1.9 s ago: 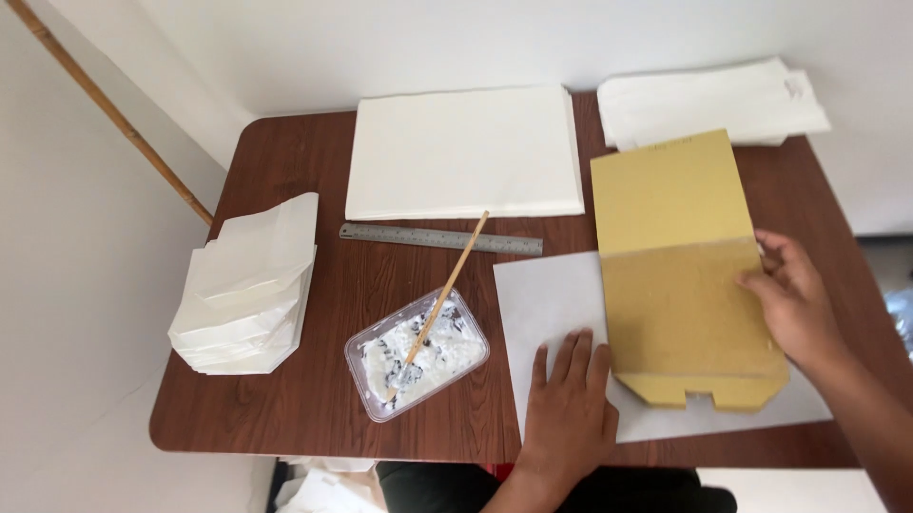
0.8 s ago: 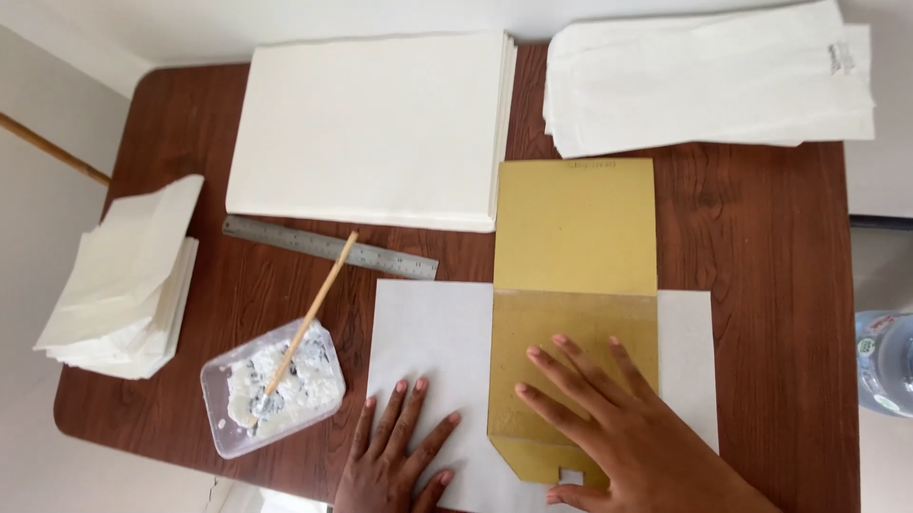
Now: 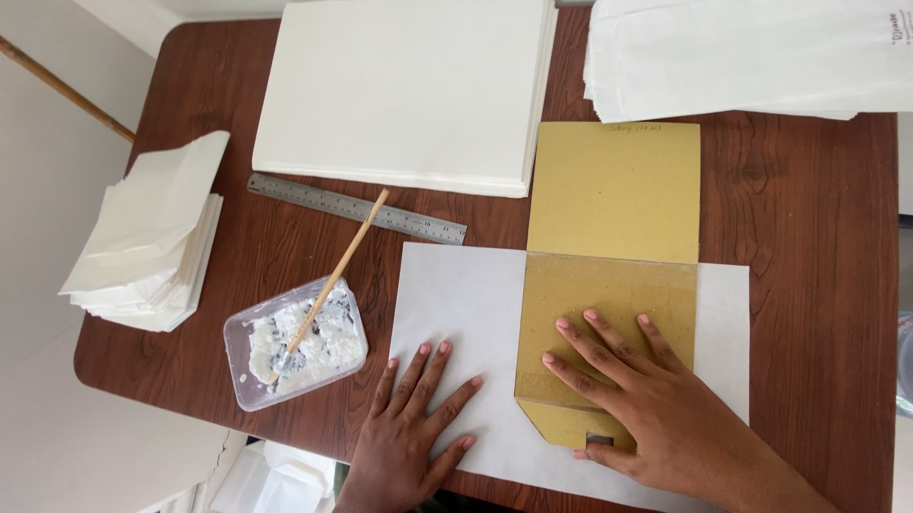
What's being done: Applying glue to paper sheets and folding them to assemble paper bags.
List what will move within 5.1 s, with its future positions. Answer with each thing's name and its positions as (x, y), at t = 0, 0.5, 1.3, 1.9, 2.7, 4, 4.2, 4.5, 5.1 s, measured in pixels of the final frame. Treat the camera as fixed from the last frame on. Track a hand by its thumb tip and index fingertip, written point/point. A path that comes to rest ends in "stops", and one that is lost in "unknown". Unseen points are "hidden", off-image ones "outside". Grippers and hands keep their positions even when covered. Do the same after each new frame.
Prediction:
white paper sheet: (559, 370) (559, 370) (559, 370) (577, 372) (637, 400) (630, 391) (604, 381) (601, 377) (606, 364)
left hand: (471, 435)/(481, 376) (471, 437)/(480, 376) (430, 430)/(393, 390) (458, 443)/(434, 432) outside/(696, 487) (610, 397)/(629, 311) (590, 360)/(603, 298) (591, 352)/(615, 288) (589, 340)/(610, 280)
right hand: (575, 454)/(545, 355) (574, 452)/(543, 357) (578, 449)/(543, 356) (577, 450)/(546, 361) (729, 295)/(735, 262) (751, 330)/(705, 277) (730, 336)/(686, 284) (617, 354)/(616, 321) outside/(481, 435)

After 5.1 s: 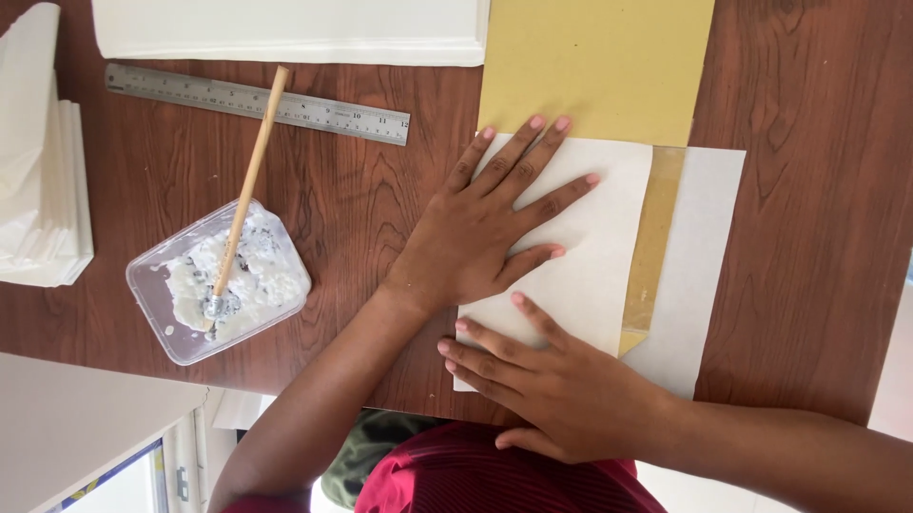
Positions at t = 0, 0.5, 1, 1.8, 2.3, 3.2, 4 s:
white paper sheet: (588, 271) (587, 276) (589, 270) (585, 282) (581, 283) (579, 299) (579, 299)
left hand: (570, 250)/(595, 172) (579, 265)/(596, 163) (579, 265)/(606, 176) (599, 291)/(599, 167) (585, 260)/(576, 139) (583, 269)/(578, 147) (585, 270)/(580, 150)
right hand: (490, 446)/(450, 367) (508, 472)/(444, 416) (501, 447)/(459, 429) (630, 197)/(629, 148) (600, 224)/(604, 176) (509, 484)/(437, 406) (484, 487)/(457, 437)

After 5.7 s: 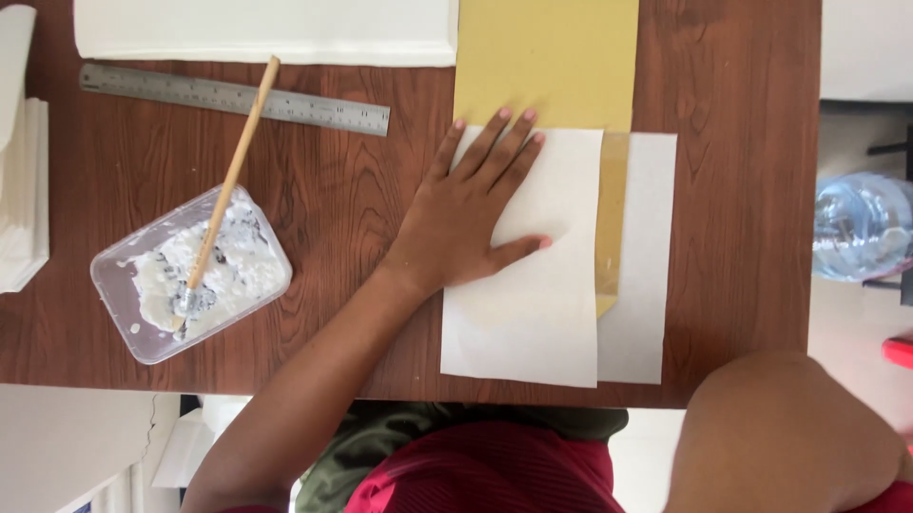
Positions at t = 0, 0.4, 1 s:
left hand: (552, 236)/(539, 131) (549, 237)/(535, 134) (546, 242)/(545, 149)

